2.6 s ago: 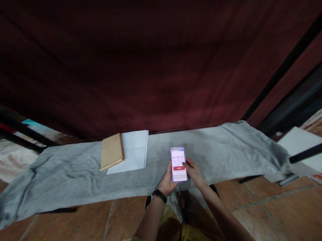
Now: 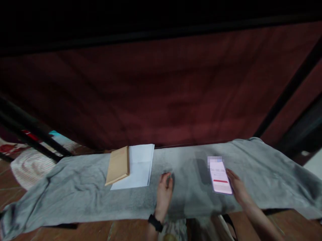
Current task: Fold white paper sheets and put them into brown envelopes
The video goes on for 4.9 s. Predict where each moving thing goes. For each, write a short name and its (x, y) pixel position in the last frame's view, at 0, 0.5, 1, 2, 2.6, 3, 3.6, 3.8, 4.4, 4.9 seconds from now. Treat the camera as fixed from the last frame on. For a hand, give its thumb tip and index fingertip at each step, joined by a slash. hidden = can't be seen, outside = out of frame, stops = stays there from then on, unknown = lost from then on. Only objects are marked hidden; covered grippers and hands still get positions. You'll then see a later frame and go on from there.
smartphone: (219, 176) (228, 172) (236, 168) stops
white paper sheet: (137, 165) (137, 166) (136, 166) (187, 172) (188, 170) (189, 167) (188, 167) (186, 169) (187, 172) (188, 174)
left hand: (171, 179)/(171, 174) (145, 181)/(146, 177) (143, 177)/(142, 178) (189, 187)/(186, 176) unknown

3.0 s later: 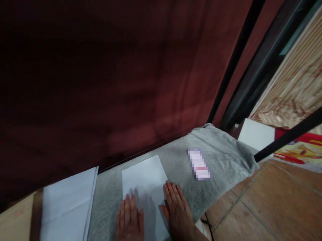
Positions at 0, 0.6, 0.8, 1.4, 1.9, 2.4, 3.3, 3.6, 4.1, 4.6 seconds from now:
white paper sheet: (146, 194) (146, 191) (143, 195) (146, 200) (146, 205) (146, 209) (147, 204) (147, 194) (148, 186) (146, 189)
left hand: (144, 210)/(141, 192) (135, 186)/(132, 175) (135, 186)/(132, 175) (135, 204)/(131, 190) outside/(130, 226) outside/(141, 231) (136, 238)/(133, 218) (147, 224)/(146, 205) unknown
right hand: (162, 206)/(166, 187) (162, 200)/(163, 184) (147, 190)/(147, 177) (162, 189)/(163, 176) (173, 211)/(171, 194) (167, 219)/(165, 200) (164, 216)/(164, 197) (165, 215)/(166, 196) (162, 215)/(165, 194) (156, 215)/(154, 196)

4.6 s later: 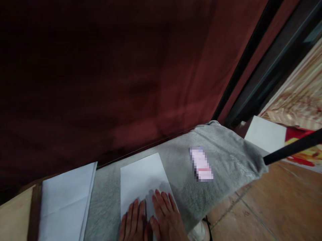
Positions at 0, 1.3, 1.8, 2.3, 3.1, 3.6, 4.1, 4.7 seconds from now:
white paper sheet: (144, 190) (147, 201) stops
left hand: (142, 224)/(142, 206) (153, 229)/(153, 207) (158, 237)/(152, 212) (157, 237)/(152, 213) (141, 234)/(138, 214) (151, 239)/(147, 217) outside/(151, 223) outside/(151, 228)
right hand: (154, 217)/(153, 198) (152, 227)/(149, 206) (161, 222)/(157, 204) (162, 221)/(160, 201) (163, 218)/(159, 201) (167, 217)/(165, 201) (166, 217)/(165, 199) (163, 224)/(157, 208)

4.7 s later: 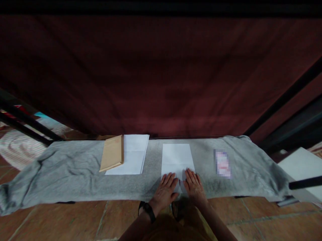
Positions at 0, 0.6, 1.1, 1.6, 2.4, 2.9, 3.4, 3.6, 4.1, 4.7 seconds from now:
white paper sheet: (178, 166) (178, 167) (177, 172) (178, 175) (179, 171) (179, 172) (179, 166) stops
left hand: (176, 194)/(179, 181) (165, 190)/(171, 188) (158, 186)/(165, 174) (159, 186)/(167, 180) (158, 184)/(169, 174) (176, 180)/(176, 169) (175, 174)/(177, 164) (171, 174)/(171, 163) (175, 178)/(177, 167) (165, 178)/(163, 167)
right hand: (186, 183)/(185, 172) (197, 196)/(193, 182) (195, 192)/(191, 182) (197, 187)/(190, 181) (203, 186)/(194, 174) (186, 182)/(186, 171) (180, 174)/(178, 164) (183, 175)/(185, 165) (184, 176)/(184, 166) (193, 179)/(194, 168)

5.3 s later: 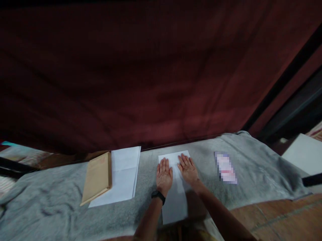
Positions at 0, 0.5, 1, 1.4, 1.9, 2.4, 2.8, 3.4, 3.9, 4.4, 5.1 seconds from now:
white paper sheet: (177, 181) (177, 182) (178, 181) (178, 181) (178, 191) (177, 180) (178, 180) (176, 178) stops
left hand: (169, 170)/(168, 160) (169, 174)/(168, 163) (160, 192)/(159, 179) (166, 223)/(174, 205) (164, 220)/(170, 217) (163, 190)/(158, 177) (163, 191)/(165, 179) (171, 185)/(169, 172) (174, 180)/(172, 168) (172, 180)/(174, 168) (163, 180)/(158, 169)
right hand: (180, 165)/(179, 157) (185, 171)/(184, 160) (195, 190)/(196, 177) (201, 201)/(199, 187) (211, 207)/(199, 194) (197, 185)/(196, 180) (197, 185)/(197, 177) (180, 181)/(180, 170) (187, 179)/(189, 168) (175, 176)/(173, 168) (187, 176)/(189, 165)

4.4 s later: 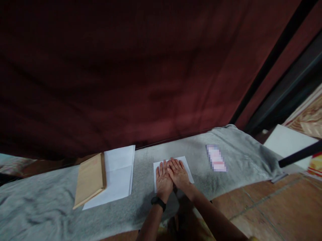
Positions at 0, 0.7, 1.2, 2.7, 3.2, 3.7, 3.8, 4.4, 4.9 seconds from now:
white paper sheet: (172, 173) (170, 172) (171, 173) (172, 173) (173, 168) (174, 180) (174, 180) (172, 177) (171, 179)
left hand: (168, 174)/(169, 163) (158, 175)/(153, 165) (165, 182)/(161, 171) unknown
right hand: (170, 170)/(168, 163) (181, 169)/(183, 159) (181, 169)/(183, 159) (184, 179)/(185, 167) (181, 174)/(176, 163) (195, 180)/(194, 169) (193, 181)/(192, 170) (173, 178)/(171, 169) (182, 177)/(183, 165)

